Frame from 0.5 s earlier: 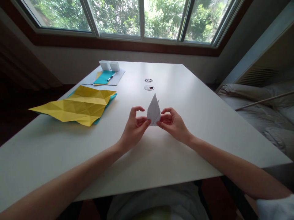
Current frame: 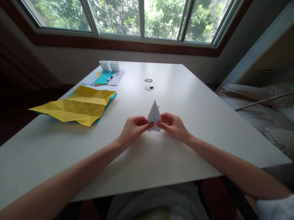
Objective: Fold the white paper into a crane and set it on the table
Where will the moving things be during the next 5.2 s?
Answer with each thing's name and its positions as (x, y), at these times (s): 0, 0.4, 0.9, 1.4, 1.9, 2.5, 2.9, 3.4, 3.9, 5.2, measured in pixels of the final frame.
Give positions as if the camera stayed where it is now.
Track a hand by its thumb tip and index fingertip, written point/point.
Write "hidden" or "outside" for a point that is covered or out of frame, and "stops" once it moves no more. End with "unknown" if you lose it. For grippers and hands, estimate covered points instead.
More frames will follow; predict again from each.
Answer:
white paper crane: (154, 117) (156, 117) (156, 117) (155, 121) (155, 125) (157, 123) (156, 122) (154, 130) (155, 130) (156, 132)
left hand: (155, 124)/(152, 126) (158, 129)/(156, 127) (156, 130)/(154, 128) (155, 127)/(150, 129) (156, 125)/(149, 128) (152, 122)/(151, 119) (155, 124)/(152, 117) (152, 129)/(150, 122) (152, 130)/(148, 128) (151, 130)/(150, 131)
right hand: (157, 124)/(156, 120) (158, 120)/(161, 122) (157, 126)/(157, 125) (158, 125)/(157, 122) (157, 126)/(158, 126) (160, 121)/(160, 112) (160, 121)/(162, 114) (159, 127)/(158, 123) (159, 128)/(157, 124) (160, 132)/(159, 133)

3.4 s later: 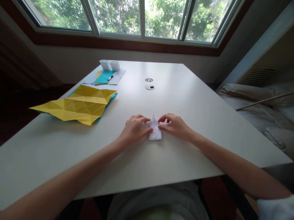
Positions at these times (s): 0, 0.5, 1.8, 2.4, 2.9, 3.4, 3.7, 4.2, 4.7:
left hand: (152, 128)/(151, 122) (153, 129)/(148, 128) (152, 129)/(151, 130) (152, 132)/(152, 133) (152, 135)/(152, 136) (151, 133)/(152, 135) (149, 132)/(152, 133) (150, 131)/(150, 133) (151, 132)/(150, 134)
right hand: (159, 126)/(159, 123) (160, 127)/(158, 123) (161, 131)/(160, 132) (162, 131)/(160, 133) (165, 134)/(159, 134) (164, 134)/(159, 133) (163, 132)/(160, 132) (163, 132)/(162, 133) (163, 132)/(163, 133)

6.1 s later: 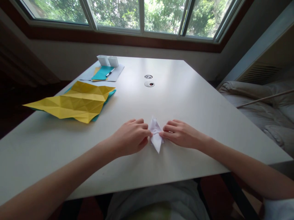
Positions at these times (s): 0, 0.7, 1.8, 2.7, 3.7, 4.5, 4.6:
white paper crane: (156, 134) (156, 135) (158, 134) (159, 123) (157, 130) (157, 124) (157, 124)
left hand: (149, 138)/(151, 140) (152, 136)/(148, 140) (154, 136)/(151, 135) (157, 127)/(156, 117) (151, 130)/(156, 130) (150, 124)/(152, 125) (149, 124)/(152, 124)
right hand: (165, 136)/(163, 136) (161, 137)/(160, 136) (162, 136)/(167, 135) (160, 129)/(161, 127) (165, 129)/(158, 128) (161, 121)/(160, 124) (161, 121)/(160, 124)

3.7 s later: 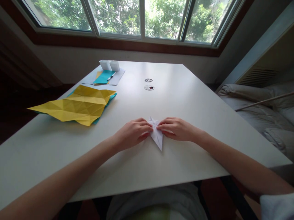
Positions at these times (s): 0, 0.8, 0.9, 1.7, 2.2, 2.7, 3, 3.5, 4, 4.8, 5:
left hand: (150, 133)/(155, 133) (149, 127)/(151, 127) (149, 127)/(151, 127) (152, 127)/(151, 126) (152, 127)/(151, 118) (151, 126)/(153, 120) (152, 125)/(151, 118) (151, 128)/(150, 124) (151, 131)/(155, 131) (151, 136)/(154, 133) (149, 136)/(154, 133)
right hand: (164, 132)/(157, 131) (160, 124)/(159, 127) (160, 124)/(159, 127) (160, 128)/(162, 131) (158, 128)/(161, 128) (160, 126)/(161, 128) (160, 126)/(161, 128) (160, 126)/(160, 128) (160, 126)/(161, 128) (157, 128)/(162, 125) (158, 128)/(163, 127)

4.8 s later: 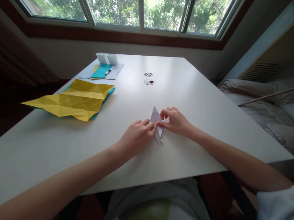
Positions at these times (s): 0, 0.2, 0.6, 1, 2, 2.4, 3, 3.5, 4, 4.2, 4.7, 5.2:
white paper crane: (157, 125) (157, 125) (156, 125) (157, 125) (156, 124) (156, 118) (159, 109) (157, 114) (155, 114) (156, 117) (156, 122) (155, 122)
left hand: (151, 132)/(155, 129) (149, 132)/(154, 128) (145, 134)/(153, 126) (147, 129)/(156, 125) (150, 128)/(157, 124) (152, 122)/(155, 118) (151, 114)/(151, 109) (153, 121)/(152, 114) (152, 119)/(147, 107) (154, 121)/(149, 109) (154, 125)/(149, 112) (151, 124)/(148, 116)
right hand: (158, 123)/(163, 120) (159, 124)/(164, 122) (161, 123)/(166, 122) (164, 127)/(156, 126) (162, 132)/(157, 130) (161, 119)/(157, 118) (164, 111)/(163, 108) (162, 116)/(159, 114) (162, 124)/(159, 121) (161, 124)/(159, 122) (160, 126)/(160, 126) (162, 122)/(161, 118)

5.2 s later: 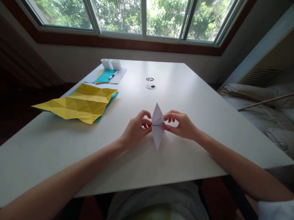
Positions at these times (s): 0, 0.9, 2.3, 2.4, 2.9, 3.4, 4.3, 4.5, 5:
white paper crane: (158, 125) (155, 124) (157, 125) (156, 126) (158, 126) (159, 132) (161, 132) (161, 131) (161, 130)
left hand: (153, 127)/(150, 120) (152, 123)/(150, 124) (157, 126)/(152, 127) (158, 127)/(153, 126) (157, 127)/(156, 126) (158, 132)/(157, 131) (155, 132)/(154, 133) (155, 132)/(153, 133) (155, 130)/(154, 130)
right hand: (164, 125)/(163, 122) (168, 123)/(167, 124) (161, 126)/(161, 124) (162, 132)/(159, 125) (164, 122)/(162, 117) (165, 131)/(165, 130) (168, 132)/(174, 135) (168, 131)/(173, 134) (168, 130)/(171, 134)

